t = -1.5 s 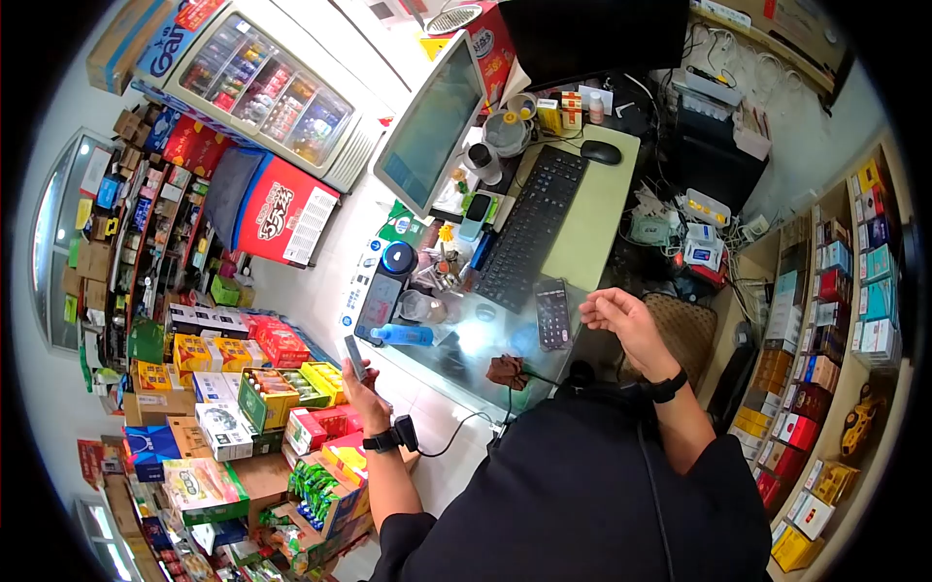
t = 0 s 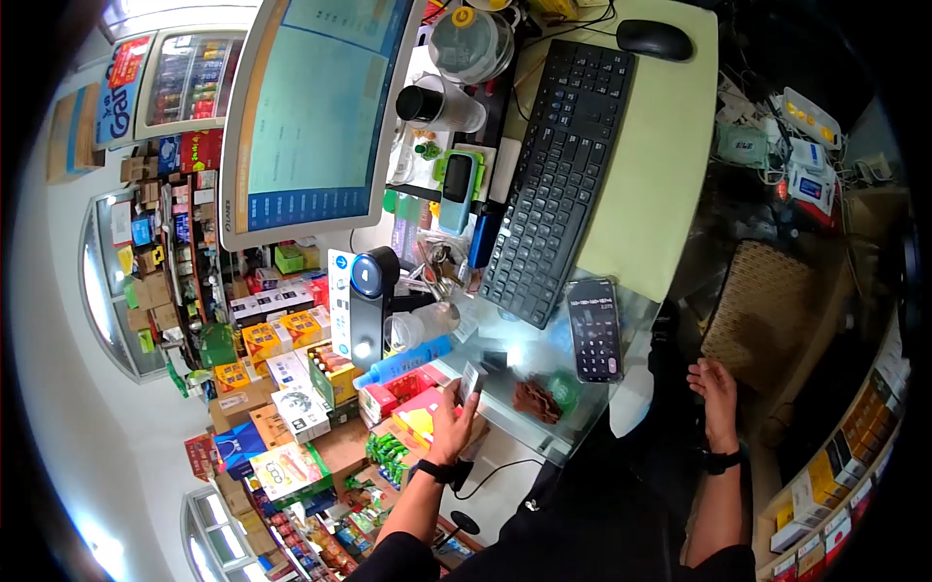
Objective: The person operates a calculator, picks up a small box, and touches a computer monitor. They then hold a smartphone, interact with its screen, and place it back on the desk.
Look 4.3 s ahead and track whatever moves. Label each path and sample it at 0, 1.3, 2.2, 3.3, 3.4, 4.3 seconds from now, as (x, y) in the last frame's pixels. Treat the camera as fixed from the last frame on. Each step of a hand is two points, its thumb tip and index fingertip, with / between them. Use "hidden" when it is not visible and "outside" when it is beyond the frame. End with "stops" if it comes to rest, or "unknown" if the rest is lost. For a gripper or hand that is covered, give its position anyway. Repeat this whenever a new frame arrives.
right hand: (705, 364)/(698, 361) (755, 297)/(747, 297) (437, 35)/outside (332, 80)/(334, 14) (324, 82)/(326, 15) (317, 80)/(330, 17)

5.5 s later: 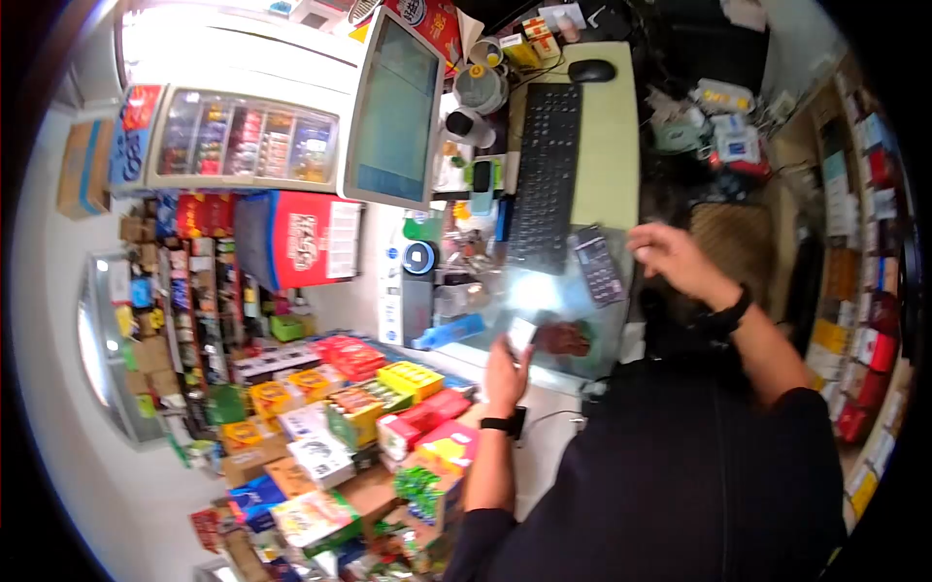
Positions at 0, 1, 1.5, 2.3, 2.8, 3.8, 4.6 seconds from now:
small silver-gray cigarette box: (520, 338) (591, 315) (607, 295) (884, 184) (882, 195) stops
left hand: (530, 349)/(505, 334) (596, 347)/(554, 302) (619, 323)/(593, 284) (561, 341)/(540, 319) (559, 343)/(541, 321) (558, 339)/(541, 322) (580, 351)/(565, 320)
right hand: (640, 253)/(628, 235) (603, 308)/(584, 289) (601, 319)/(620, 299) (879, 183)/(892, 191) unknown

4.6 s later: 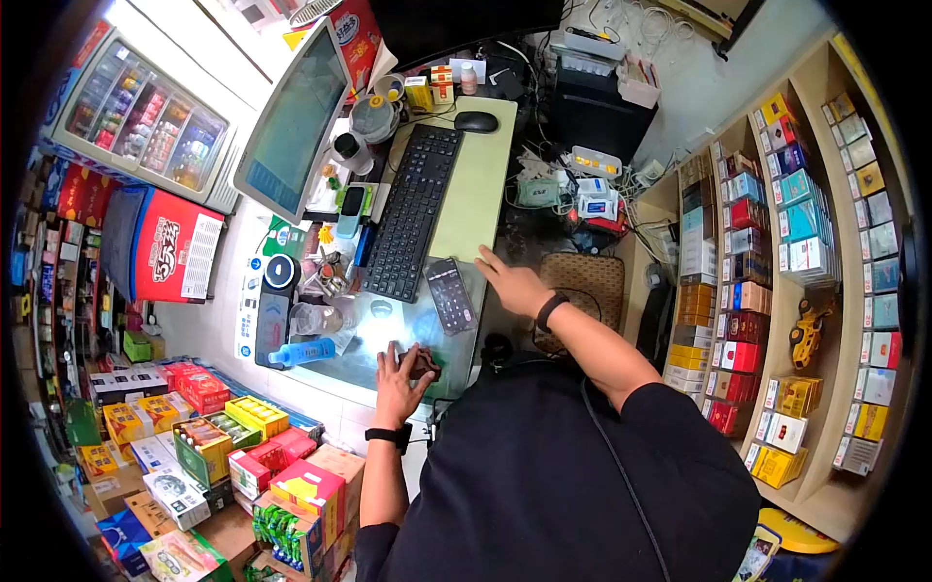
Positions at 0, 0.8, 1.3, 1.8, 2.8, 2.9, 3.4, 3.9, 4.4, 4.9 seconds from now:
small reddish-brown ornament: (421, 364) (394, 366) stops
left hand: (431, 376)/(415, 345) (389, 377)/(394, 362) (408, 375)/(397, 365) (405, 378)/(397, 365) (403, 378)/(399, 365) (404, 378)/(398, 365) (405, 375)/(396, 364) stops

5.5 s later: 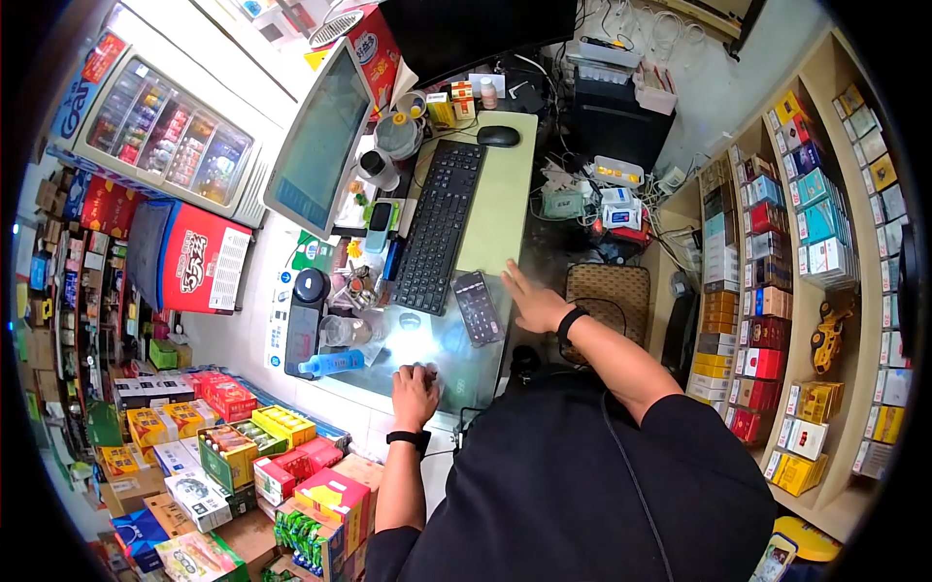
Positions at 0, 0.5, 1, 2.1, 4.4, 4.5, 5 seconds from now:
small reddish-brown ornament: (427, 375) (427, 374) (427, 376) (427, 376) hidden (404, 376) (404, 376)
left hand: (436, 383)/(425, 374) (435, 382)/(425, 373) (435, 384)/(424, 373) (436, 382)/(425, 374) (445, 416)/(415, 378) (442, 408)/(415, 376) (455, 411)/(418, 373)

